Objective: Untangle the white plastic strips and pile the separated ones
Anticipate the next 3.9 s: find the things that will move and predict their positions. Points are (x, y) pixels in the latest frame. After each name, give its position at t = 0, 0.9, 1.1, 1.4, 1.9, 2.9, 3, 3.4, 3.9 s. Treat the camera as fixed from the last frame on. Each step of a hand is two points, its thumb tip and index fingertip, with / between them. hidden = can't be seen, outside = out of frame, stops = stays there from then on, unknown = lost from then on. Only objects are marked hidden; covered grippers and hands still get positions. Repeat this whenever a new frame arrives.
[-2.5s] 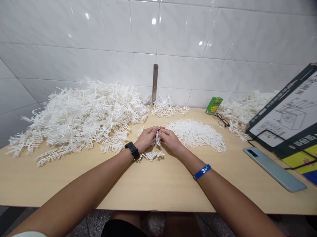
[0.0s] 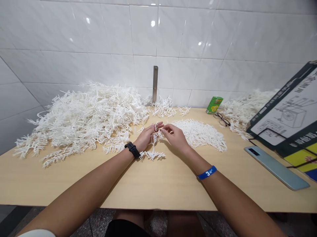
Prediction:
branched white plastic strip cluster: (155, 142) (155, 141) (155, 141) (154, 147) (155, 144) (155, 149) (155, 149) (156, 150) (156, 146)
left hand: (156, 123)/(163, 123) (155, 123)/(161, 122) (154, 123)/(162, 121) (161, 129)/(165, 128) (158, 124)/(164, 123) (158, 125)/(165, 122) (158, 125)/(165, 122) (161, 128)/(168, 127) (157, 125)/(164, 129)
right hand: (162, 130)/(162, 131) (159, 132)/(163, 130) (156, 139)/(157, 133) (158, 137)/(157, 135) (158, 133)/(158, 132) (156, 137)/(155, 130) (155, 137)/(154, 130) (154, 136)/(157, 141) (153, 136)/(158, 146)

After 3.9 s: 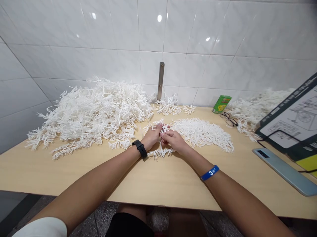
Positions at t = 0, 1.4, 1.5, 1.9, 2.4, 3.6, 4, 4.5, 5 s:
branched white plastic strip cluster: (161, 144) (161, 146) (162, 147) (162, 148) (161, 147) (161, 146) (162, 148) (155, 149) (163, 145)
left hand: (163, 122)/(170, 127) (161, 121)/(170, 121) (163, 122)/(173, 123) (164, 123)/(172, 125) (159, 120)/(168, 121) (158, 120)/(167, 122) (163, 122)/(172, 125) (156, 118)/(163, 123) (158, 120)/(165, 122)
right hand: (159, 133)/(163, 144) (164, 132)/(162, 134) (161, 134)/(160, 136) (161, 136)/(168, 142) (173, 127)/(175, 135) (173, 128)/(175, 135) (163, 132)/(164, 135) (158, 143)/(164, 151) (179, 126)/(174, 124)

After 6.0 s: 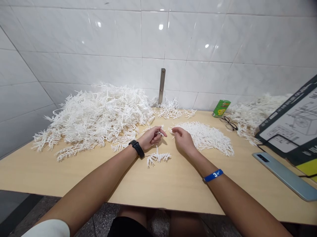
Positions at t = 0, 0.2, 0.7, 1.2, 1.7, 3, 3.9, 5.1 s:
left hand: (162, 127)/(166, 136) (162, 127)/(168, 138) (166, 130)/(168, 145) (164, 126)/(164, 141) (168, 133)/(167, 137) (170, 139)/(173, 143) (171, 136)/(172, 142) (171, 138)/(165, 144)
right hand: (174, 134)/(170, 131) (167, 136)/(165, 134) (168, 131)/(165, 137) (168, 133)/(168, 136) (170, 132)/(169, 133) (173, 136)/(177, 139) (168, 134)/(174, 142) (165, 138)/(172, 145)

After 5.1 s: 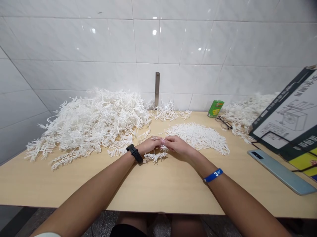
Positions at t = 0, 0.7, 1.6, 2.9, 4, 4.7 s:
left hand: (167, 141)/(161, 146) (165, 135)/(160, 146) (167, 136)/(162, 143) (166, 139)/(163, 143) (166, 142)/(164, 142) (166, 137)/(162, 142)
right hand: (161, 140)/(169, 147) (161, 143)/(165, 148) (165, 138)/(172, 144) (165, 139)/(167, 143) (172, 136)/(178, 141) (163, 141)/(164, 144)

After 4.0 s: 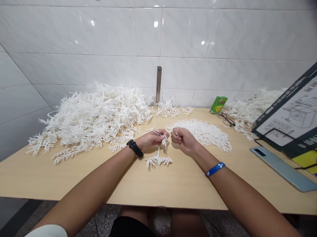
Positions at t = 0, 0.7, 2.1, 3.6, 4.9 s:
left hand: (168, 138)/(165, 138) (168, 133)/(164, 138) (167, 133)/(163, 134) (166, 134)/(162, 134) (165, 128)/(164, 132)
right hand: (173, 132)/(180, 138) (164, 137)/(165, 140) (165, 133)/(165, 135) (167, 135)/(166, 138) (173, 132)/(171, 132)

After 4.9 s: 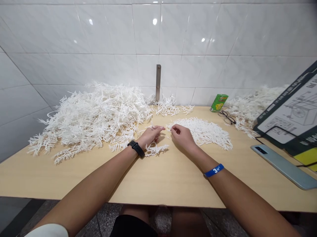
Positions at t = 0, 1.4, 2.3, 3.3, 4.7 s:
left hand: (165, 127)/(164, 130) (167, 133)/(162, 136) (168, 132)/(162, 134) (166, 135)/(163, 137) (167, 137)/(164, 137)
right hand: (173, 130)/(171, 131) (168, 133)/(167, 135) (166, 133)/(165, 133) (165, 134)/(166, 136) (168, 135)/(166, 138)

